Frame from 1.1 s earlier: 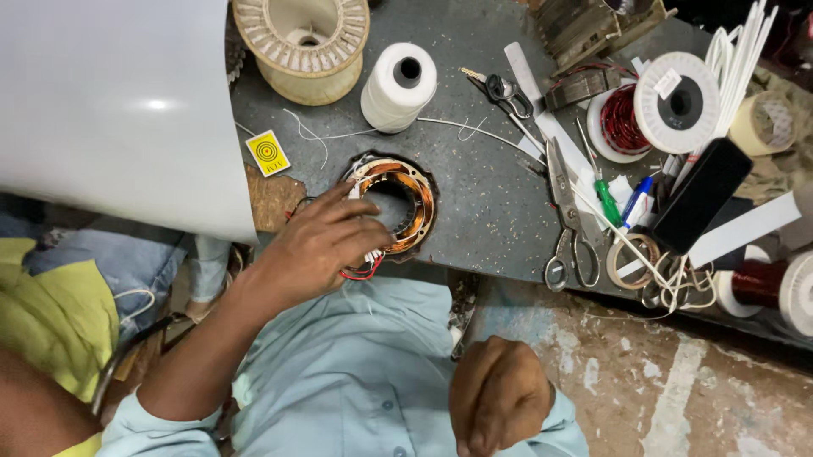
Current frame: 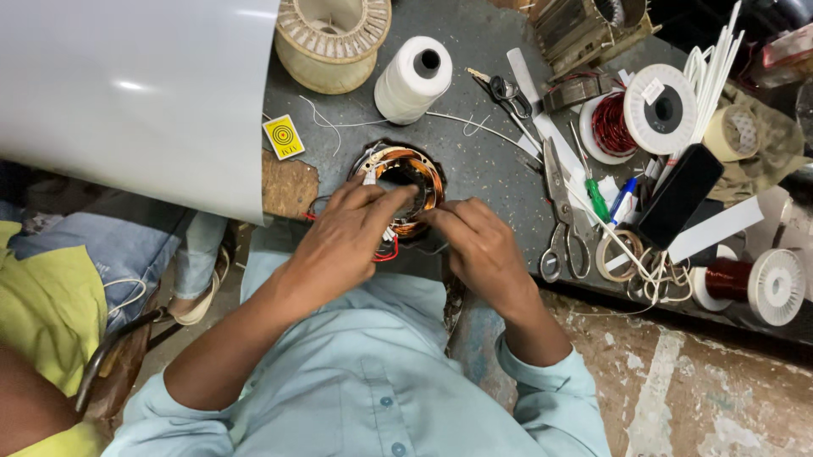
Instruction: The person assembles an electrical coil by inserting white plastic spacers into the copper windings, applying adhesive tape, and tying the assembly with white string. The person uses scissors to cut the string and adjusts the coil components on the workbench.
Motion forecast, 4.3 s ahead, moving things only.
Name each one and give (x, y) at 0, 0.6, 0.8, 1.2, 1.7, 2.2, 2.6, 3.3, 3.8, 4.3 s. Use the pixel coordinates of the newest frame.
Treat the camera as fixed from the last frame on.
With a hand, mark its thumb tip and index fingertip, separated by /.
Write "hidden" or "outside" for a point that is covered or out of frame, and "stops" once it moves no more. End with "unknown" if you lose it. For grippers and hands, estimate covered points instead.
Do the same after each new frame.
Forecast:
length of white tying string: (429, 251) (417, 265) (425, 299) (422, 319) (418, 269) (411, 254) (415, 245) (375, 264) (402, 269) (417, 277)
left hand: (368, 239)/(411, 191) (364, 238)/(405, 216) (369, 237)/(400, 224) (365, 247)/(397, 232) (365, 262)/(403, 243) (374, 249)/(403, 235) (372, 245)/(403, 227) (375, 239)/(403, 220) (385, 254)/(371, 234) (375, 248)/(379, 223)
right hand: (455, 235)/(427, 215) (440, 368)/(445, 364) (491, 373)/(498, 383) (512, 399)/(520, 412) (467, 378)/(449, 371) (421, 266)/(429, 257) (405, 269)/(434, 251) (337, 348)/(348, 337) (431, 312)/(430, 323) (466, 317)/(463, 315)

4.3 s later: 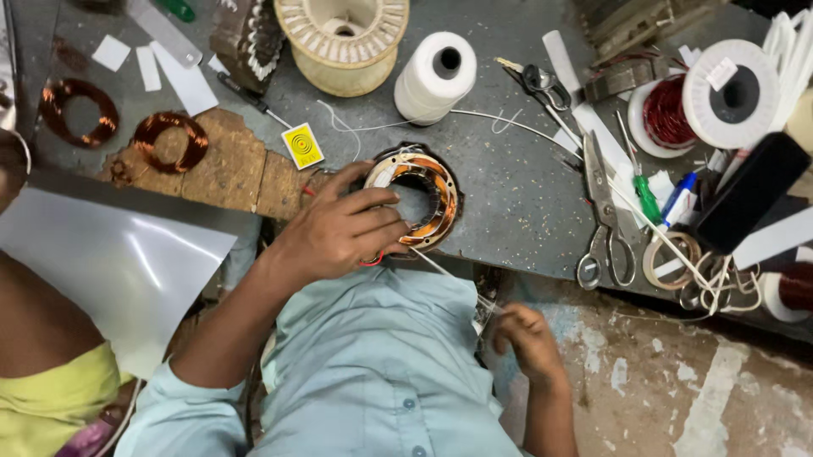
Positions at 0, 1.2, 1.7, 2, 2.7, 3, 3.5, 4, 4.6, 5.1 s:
length of white tying string: (447, 274) (438, 248) (458, 243) (454, 255) (448, 269) (437, 254) (463, 260) (433, 254) (470, 276) (426, 265)
left hand: (400, 251)/(404, 226) (384, 241)/(425, 194) (408, 237)/(410, 191) (399, 244)/(426, 192) (408, 253)/(418, 243) (404, 250)/(418, 236) (401, 249)/(416, 236) (417, 248)/(416, 228) (391, 251)/(404, 232) (384, 239)/(416, 226)
right hand: (498, 317)/(495, 315) (470, 270)/(463, 268) (470, 189)/(465, 185) (457, 242)/(432, 230) (494, 363)/(493, 360) (443, 278)/(452, 272) (479, 293)/(465, 299) (439, 285)/(439, 290) (587, 298)/(591, 294) (485, 304)/(484, 297)

